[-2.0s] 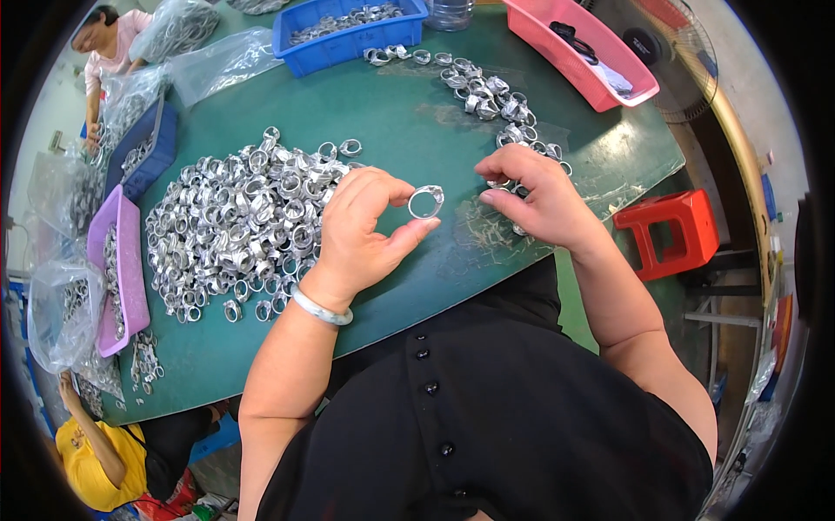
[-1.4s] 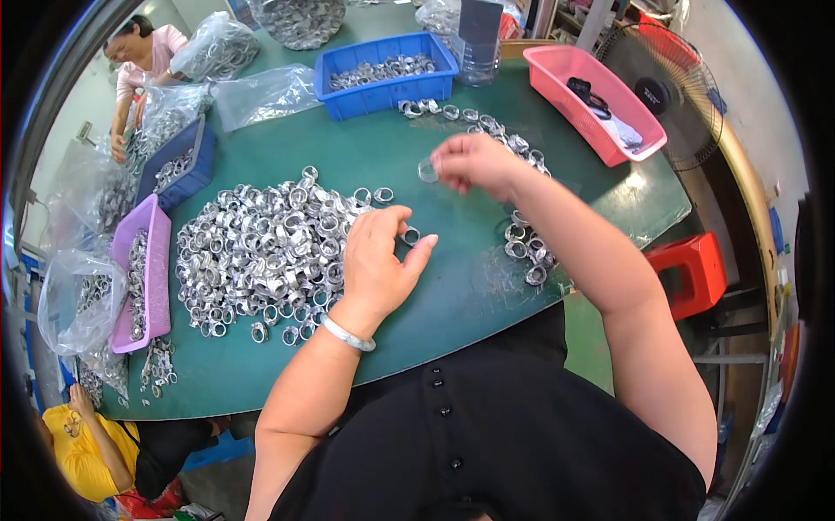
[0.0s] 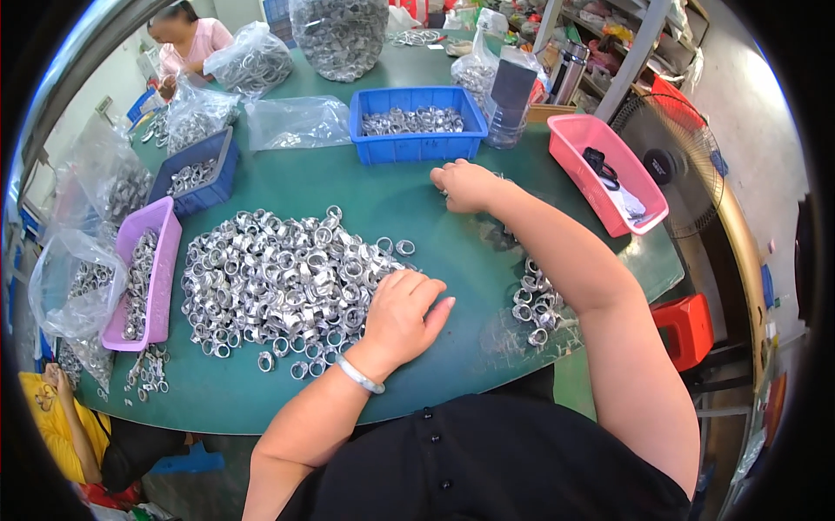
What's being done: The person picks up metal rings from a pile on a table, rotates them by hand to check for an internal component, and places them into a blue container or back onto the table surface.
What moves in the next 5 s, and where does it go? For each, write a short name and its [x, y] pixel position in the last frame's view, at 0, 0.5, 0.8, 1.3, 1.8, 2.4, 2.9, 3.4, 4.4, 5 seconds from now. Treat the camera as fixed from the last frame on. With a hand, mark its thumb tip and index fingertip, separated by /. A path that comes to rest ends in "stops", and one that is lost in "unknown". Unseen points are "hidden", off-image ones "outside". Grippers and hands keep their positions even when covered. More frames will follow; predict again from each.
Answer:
silver metal ring: hidden [469, 297] [467, 316] [471, 318] [470, 316] [448, 288] [447, 296] [445, 290] [430, 289] [426, 289]
left hand: [446, 301]/[442, 291] [443, 311]/[442, 289] [465, 334]/[456, 303] [461, 332]/[456, 315] [466, 338]/[462, 312] [437, 288]/[462, 288] [434, 297]/[465, 291] [431, 289]/[465, 285] [414, 283]/[416, 290] [406, 285]/[411, 268]
right hand: [456, 199]/[442, 183] [484, 309]/[465, 287] [478, 329]/[463, 287] [480, 333]/[466, 293] [480, 329]/[474, 302] [489, 321]/[483, 298] [490, 329]/[477, 313] [489, 325]/[477, 311] [491, 322]/[482, 306] [484, 314]/[478, 307]

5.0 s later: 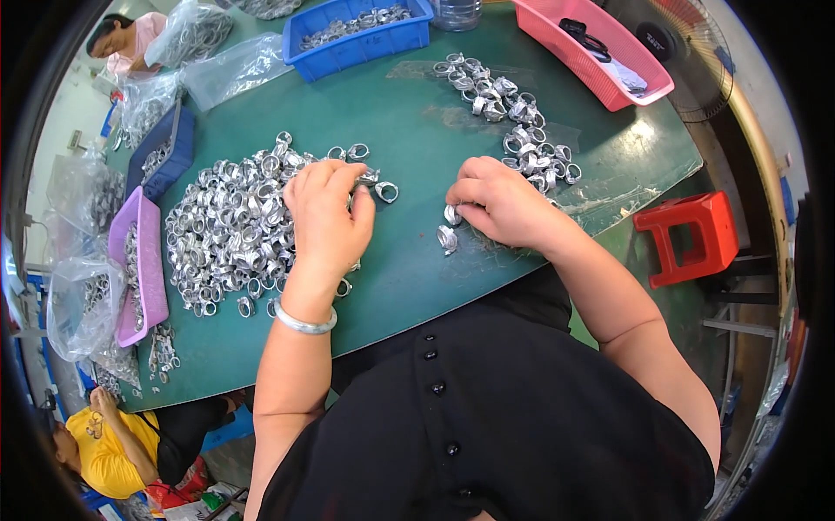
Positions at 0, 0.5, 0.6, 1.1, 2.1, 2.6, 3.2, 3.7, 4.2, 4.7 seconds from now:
silver metal ring: hidden [423, 194] [411, 192] [427, 216] hidden hidden hidden hidden hidden hidden
silver metal ring: [453, 214] [460, 187] [463, 188] [471, 198] [477, 200] [476, 202] [474, 215] [478, 211] [486, 204] [492, 202]
silver metal ring: hidden hidden hidden hidden hidden [359, 251] [383, 254] [385, 249] [363, 250] [365, 256]
left hand: [363, 191]/[365, 171] [410, 187]/[437, 183] [395, 186]/[431, 179] [435, 230]/[417, 197] [397, 254]/[394, 228] [370, 272]/[358, 234] [393, 267]/[378, 252] [401, 263]/[375, 215] [326, 250]/[375, 225] [323, 247]/[385, 234]
right hand: [464, 209]/[455, 202] [458, 201]/[447, 180] [461, 199]/[453, 175] [475, 195]/[459, 175] [485, 192]/[464, 184] [475, 194]/[456, 185] [467, 217]/[451, 208] [472, 221]/[455, 205] [486, 211]/[467, 191] [495, 217]/[472, 190]

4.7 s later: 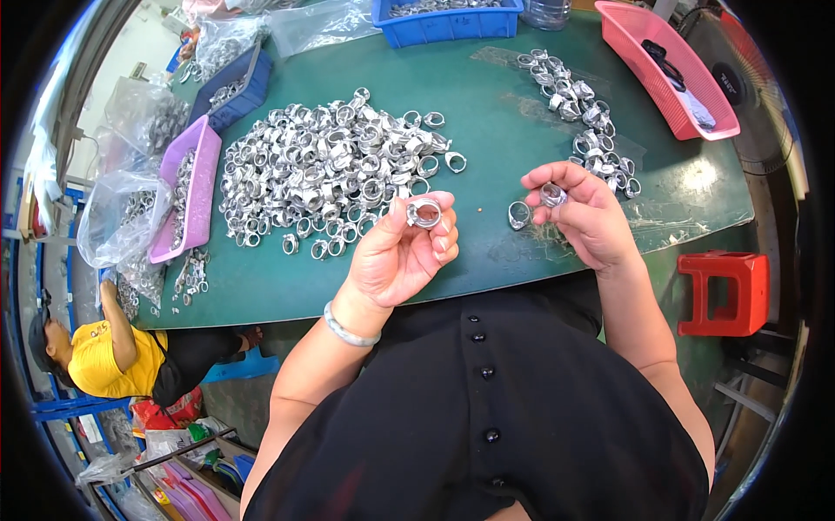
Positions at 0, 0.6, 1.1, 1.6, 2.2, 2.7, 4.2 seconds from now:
silver metal ring: [553, 194] [552, 197] [534, 197] [512, 214] [495, 212] [464, 193] [451, 187]
silver metal ring: [519, 215] [519, 215] [519, 215] hidden hidden [515, 218] [531, 191]
silver metal ring: [424, 214] [432, 220] [418, 194] hidden hidden hidden hidden
left hand: [386, 195]/[448, 197] [395, 188]/[451, 219] [422, 211]/[419, 184] [497, 236]/[507, 195] [487, 228]/[486, 200] [433, 179]/[464, 202] [430, 172]/[453, 190]
right hand: [553, 210]/[536, 178] [553, 213]/[538, 180] [537, 209]/[524, 171] [522, 231]/[502, 166] [526, 226]/[506, 170] [519, 233]/[505, 204] [538, 200]/[523, 165]

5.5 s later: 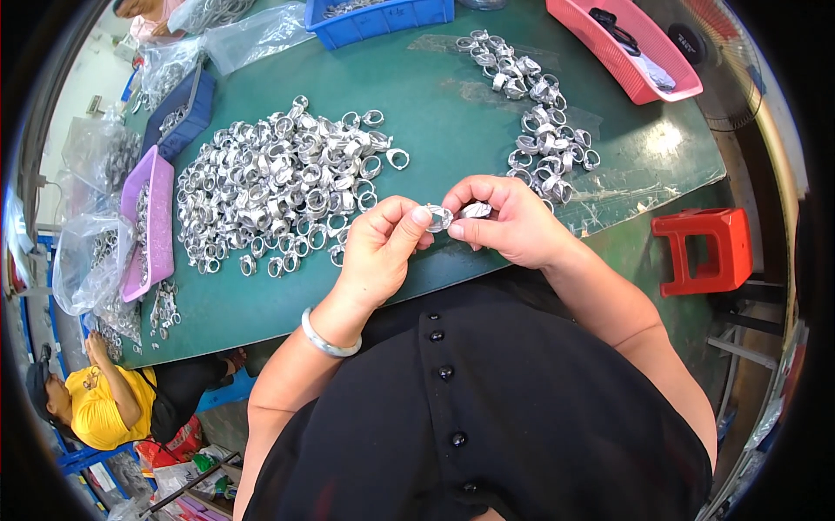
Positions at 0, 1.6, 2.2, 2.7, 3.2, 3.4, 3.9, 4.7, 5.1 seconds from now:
silver metal ring: [476, 210] [459, 208] [440, 203] [439, 203] [416, 70] outside hidden hidden hidden
left hand: [422, 208]/[430, 224] [448, 224]/[453, 192] [413, 194]/[441, 204] [413, 194]/[440, 209] [414, 195]/[438, 193] [426, 207]/[446, 206] [432, 225]/[446, 219] [433, 227]/[436, 212] [431, 226]/[423, 196]
right hand: [450, 229]/[445, 218] [461, 225]/[439, 169] [460, 219]/[442, 187] [458, 212]/[444, 194] [420, 65]/[426, 73] outside [468, 52]/[466, 28] [475, 185]/[463, 170] [462, 201]/[450, 175]

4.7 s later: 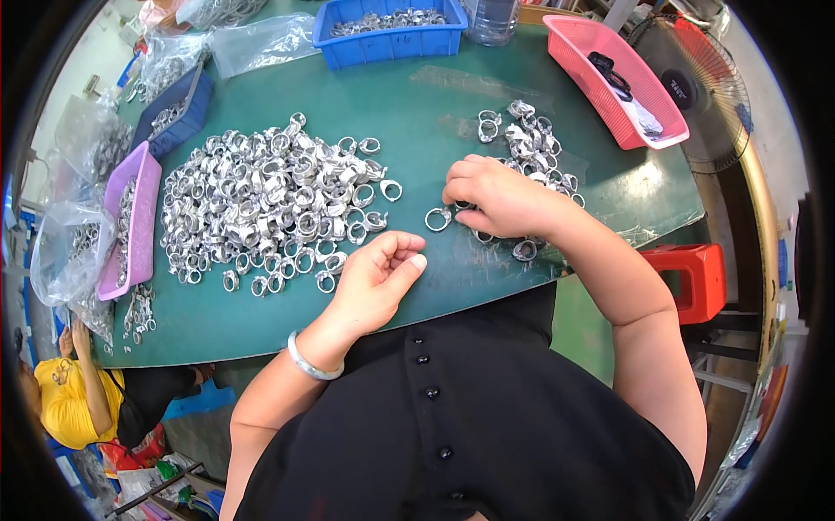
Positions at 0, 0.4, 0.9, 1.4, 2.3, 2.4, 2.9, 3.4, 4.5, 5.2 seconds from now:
silver metal ring: [438, 219] [434, 224] [430, 228] [430, 240] [413, 246] [414, 249] [417, 254] [416, 255] [375, 223] hidden
silver metal ring: hidden hidden hidden hidden hidden hidden hidden hidden [449, 204] [442, 233]
left hand: [420, 259]/[423, 245] [417, 258]/[412, 228] [431, 257]/[417, 209] [425, 264]/[424, 216] [413, 261]/[405, 228] [412, 261]/[403, 239] [419, 271]/[396, 223] [416, 267]/[409, 242] [383, 245]/[373, 208] [416, 233]/[426, 206]
right hand: [462, 220]/[452, 205] [449, 236]/[440, 210] [442, 226]/[429, 241] [446, 218]/[429, 252] [434, 245]/[417, 240] [432, 248]/[420, 237] [441, 248]/[428, 221] [442, 250]/[429, 223] [458, 202]/[440, 200] [457, 214]/[437, 238]

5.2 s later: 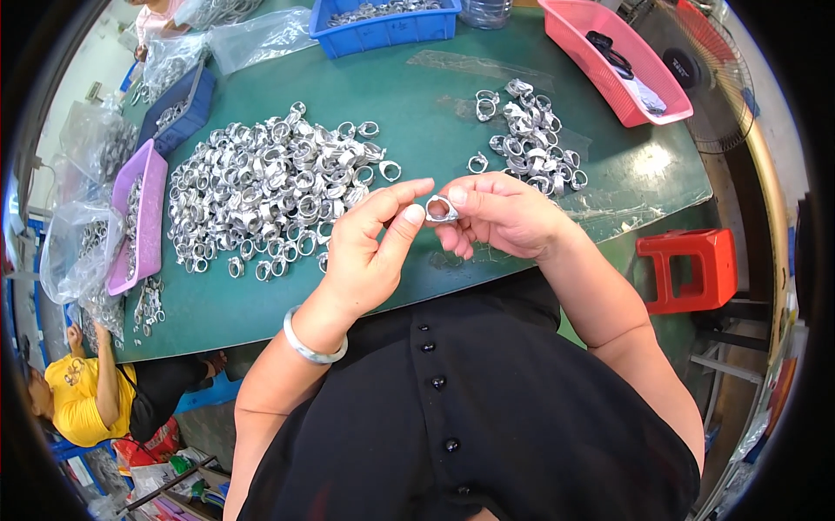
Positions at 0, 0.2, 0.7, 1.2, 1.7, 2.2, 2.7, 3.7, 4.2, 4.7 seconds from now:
silver metal ring: [441, 210] [440, 214] [436, 225] [434, 226] [385, 202] [381, 203] [381, 208] hidden hidden hidden
silver metal ring: [478, 163] [478, 163] [478, 163] [478, 163] [478, 163] [475, 166] [471, 167] [452, 190] [434, 210] [425, 216]
left hand: [414, 210]/[424, 183] [425, 215]/[432, 201] [430, 241]/[417, 189] [427, 243]/[422, 190] [384, 215]/[381, 190] [386, 215]/[372, 194] [386, 220]/[369, 200] [398, 235]/[387, 203] [435, 234]/[411, 192] [424, 234]/[418, 205]
right hand: [455, 189]/[437, 215] [449, 203]/[432, 219] [447, 238]/[427, 203] [449, 239]/[427, 191] [494, 153]/[489, 131] [473, 174]/[482, 157] [475, 174]/[475, 160] [469, 196]/[448, 167] [452, 223]/[430, 162] [443, 232]/[427, 167]

